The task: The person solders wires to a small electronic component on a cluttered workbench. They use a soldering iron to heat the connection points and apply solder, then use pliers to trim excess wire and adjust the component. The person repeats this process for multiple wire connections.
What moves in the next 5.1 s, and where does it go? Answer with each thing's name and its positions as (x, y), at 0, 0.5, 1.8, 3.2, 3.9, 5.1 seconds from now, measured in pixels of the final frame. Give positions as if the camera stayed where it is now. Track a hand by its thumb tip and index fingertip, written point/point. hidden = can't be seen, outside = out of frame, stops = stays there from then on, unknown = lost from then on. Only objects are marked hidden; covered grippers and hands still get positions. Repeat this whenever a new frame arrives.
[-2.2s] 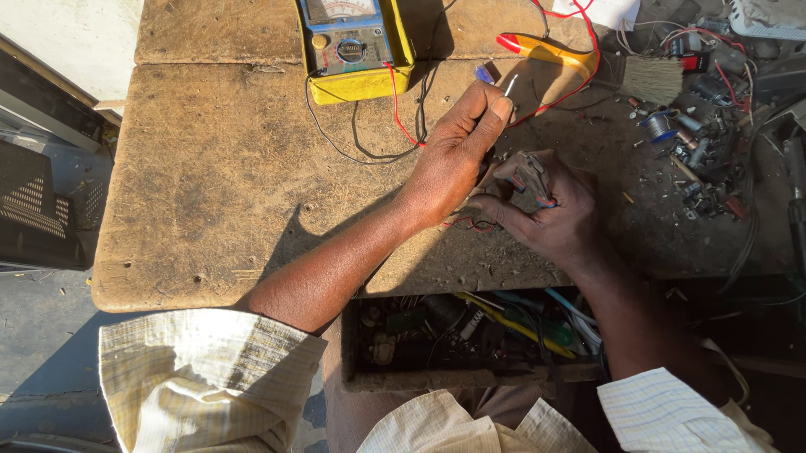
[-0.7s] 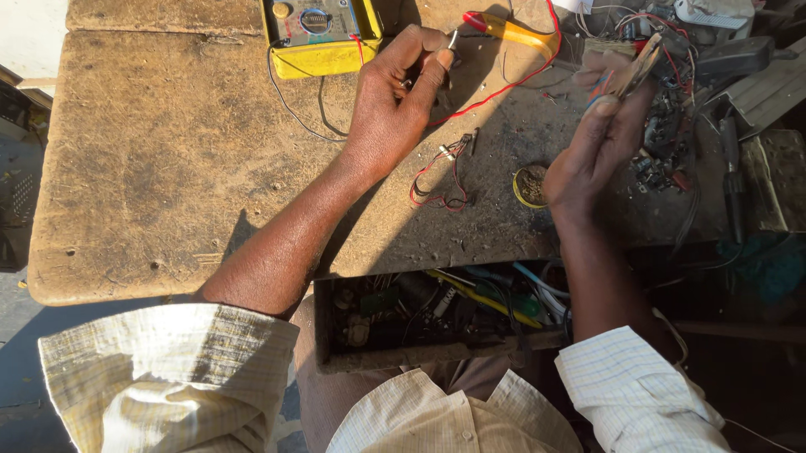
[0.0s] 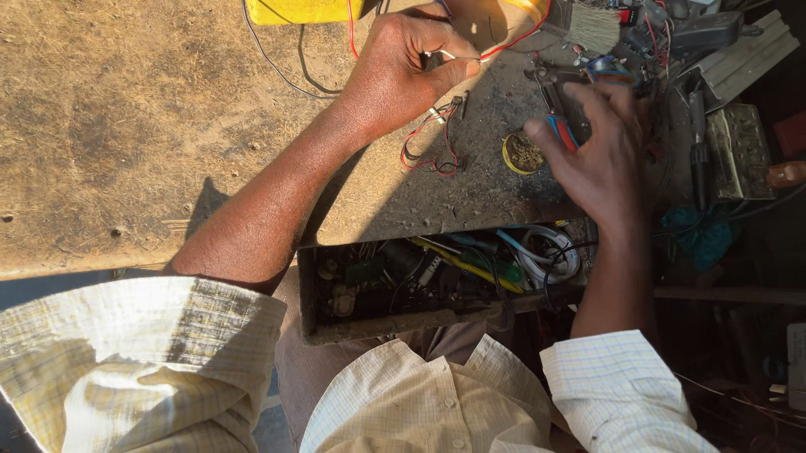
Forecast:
short white wire: (446, 54) (450, 72) (450, 53) (448, 83) (449, 84) (451, 45)
blue and red handled pliers: (558, 111) (606, 67) (606, 67) (606, 67) (606, 67) (607, 115)
round yellow flux tin: (523, 152) (529, 95) (530, 84) (525, 83) (538, 83) (489, 123)
left hand: (476, 66)/(475, 64) (467, 82)/(468, 85) (487, 62)/(479, 63) (473, 87)/(448, 94) (469, 88)/(468, 93) (466, 43)/(465, 46)
right hand: (535, 134)/(569, 96) (506, 117)/(554, 58) (508, 102)/(558, 57) (507, 102)/(555, 51) (511, 100)/(572, 59) (599, 121)/(607, 99)

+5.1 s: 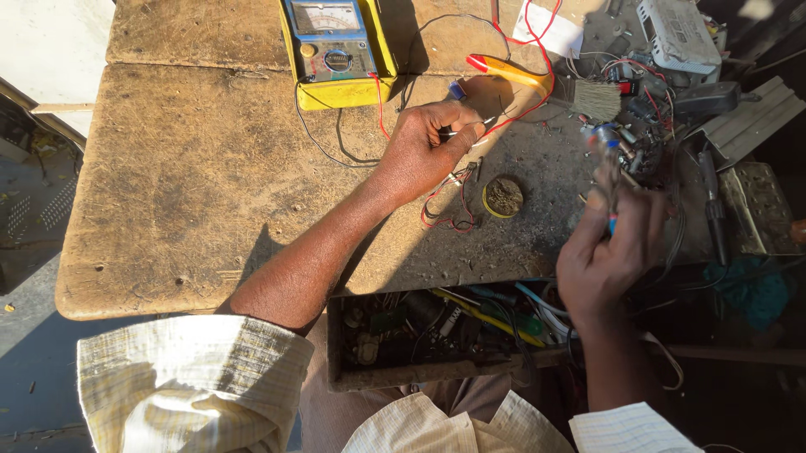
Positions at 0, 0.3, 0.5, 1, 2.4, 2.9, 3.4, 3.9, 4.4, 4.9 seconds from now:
short white wire: (463, 131) (485, 132) (484, 133) (484, 131) (480, 146) (481, 151) (486, 137) (473, 136) (465, 114) (482, 136)
blue and red handled pliers: (609, 189) (453, 237) (405, 269) (532, 153) (523, 152) (521, 153) (558, 138) (534, 157) (535, 170) (535, 170)
round yellow flux tin: (502, 196) (502, 196) (502, 196) (502, 196) (502, 196) (502, 196) (502, 196) (502, 196) (501, 197) (527, 159)
left hand: (475, 130)/(476, 132) (486, 135)/(487, 132) (490, 135)/(491, 130) (492, 127)/(497, 124) (494, 130)/(500, 124) (491, 130)/(499, 125) (493, 120)/(498, 123) (478, 118)/(481, 127) (481, 130)/(493, 105) (494, 145)/(503, 139)
right hand: (599, 197)/(605, 177) (457, 258)/(464, 239) (403, 280)/(403, 235) (518, 151)/(539, 126) (509, 156)/(525, 137) (510, 157)/(521, 146) (539, 143)/(560, 123) (518, 164)/(556, 143) (490, 217)/(513, 184) (514, 177)/(545, 127)

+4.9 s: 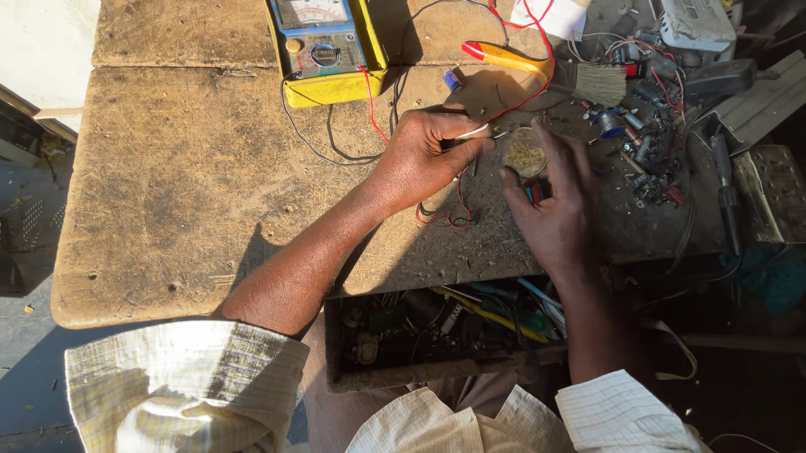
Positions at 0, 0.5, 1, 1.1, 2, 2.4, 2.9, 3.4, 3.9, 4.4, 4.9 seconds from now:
short white wire: (474, 132) (469, 150) (452, 121) (451, 121) (452, 137) (453, 137) (454, 134) (456, 134) (456, 133) (456, 122) (460, 120)
round yellow flux tin: (524, 154) (510, 162) (506, 199) (497, 199) stops
soldering iron: (727, 194) (727, 194) (727, 194) (727, 194) (722, 199) (789, 214) (625, 195) (581, 187) (578, 184) (612, 192) (597, 190)
left hand: (487, 142)/(496, 135) (480, 164)/(458, 170) (466, 134)/(464, 134) (464, 133)/(463, 134) (453, 158)/(456, 163) (443, 159)/(457, 159) (452, 155)/(455, 159) (449, 155)/(454, 156) (446, 154)/(451, 160) (469, 152)/(472, 150) (472, 146)/(474, 147)
right hand: (509, 174)/(539, 122) (499, 186)/(519, 139) (488, 221)/(515, 185) (488, 233)/(522, 185) (724, 246)/(745, 240) outside/(800, 266) (655, 210)/(672, 200) (601, 193)/(612, 178) (601, 192)/(610, 174) (655, 197)/(644, 197) (634, 195)/(628, 200)

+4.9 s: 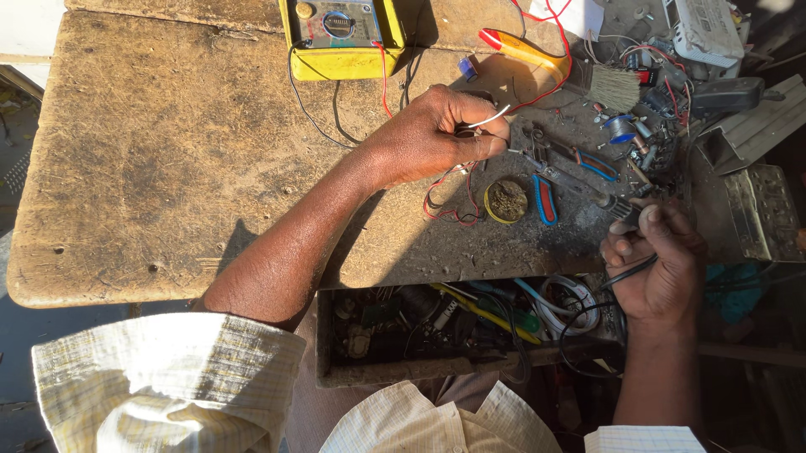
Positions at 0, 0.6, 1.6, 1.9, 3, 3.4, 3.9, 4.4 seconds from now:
soldering iron: (613, 204) (611, 204) (609, 203) (609, 204) (610, 207) (614, 209) (763, 215) (776, 242)
right hand: (652, 212)/(646, 217) (649, 212)/(642, 215) (635, 226)/(643, 221) (635, 231)/(644, 225) (643, 230)/(644, 226) (650, 228)/(649, 224) (800, 264)/(789, 263) (797, 276)/(788, 272)

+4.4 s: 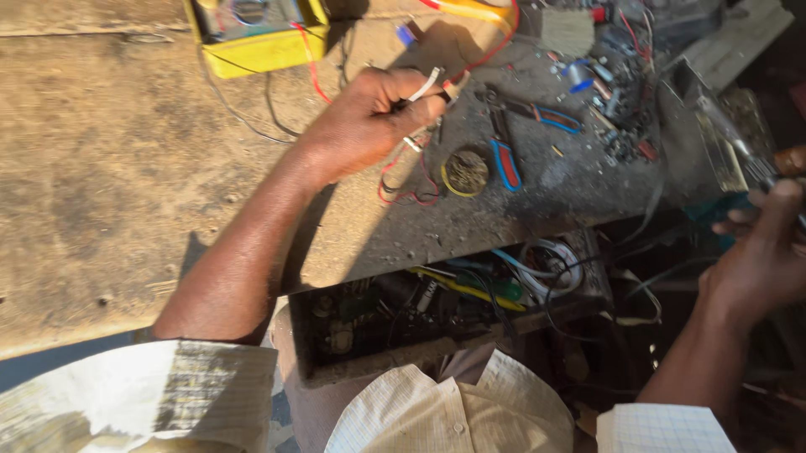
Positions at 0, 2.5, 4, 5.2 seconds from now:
short white wire: (426, 86) (424, 130) (436, 99) (436, 65)
soldering iron: (753, 164) hidden (728, 82) (728, 82)
small component with red and black wires: (411, 174) (411, 174) (456, 103) (453, 112)
left hand: (436, 110)/(441, 115) (405, 153)/(416, 135) (446, 133)/(469, 70) (451, 74)/(462, 54)
right hand: (776, 196)/(768, 193) outside/(580, 437) (485, 68)/(484, 59) (492, 56)/(489, 51)

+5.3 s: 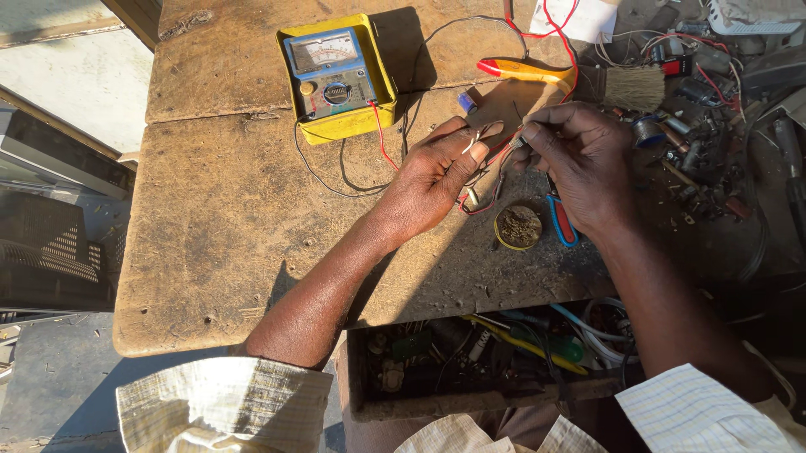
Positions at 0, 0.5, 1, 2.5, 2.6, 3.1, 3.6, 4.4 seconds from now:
short white wire: (474, 141) (461, 152) (460, 152) (455, 137) (452, 137) (457, 140) stops
left hand: (484, 154)/(499, 127) (481, 155)/(489, 131) (489, 169)/(485, 161) (482, 168)/(484, 164) (483, 165)/(484, 163) (484, 172)/(487, 165) (480, 169)/(485, 158) (481, 171)/(486, 157)
right hand: (532, 130)/(528, 124) (528, 133)/(524, 124) (520, 140)/(514, 126) (502, 158)/(509, 152) (503, 160)/(507, 146) (516, 146)/(510, 134) stops

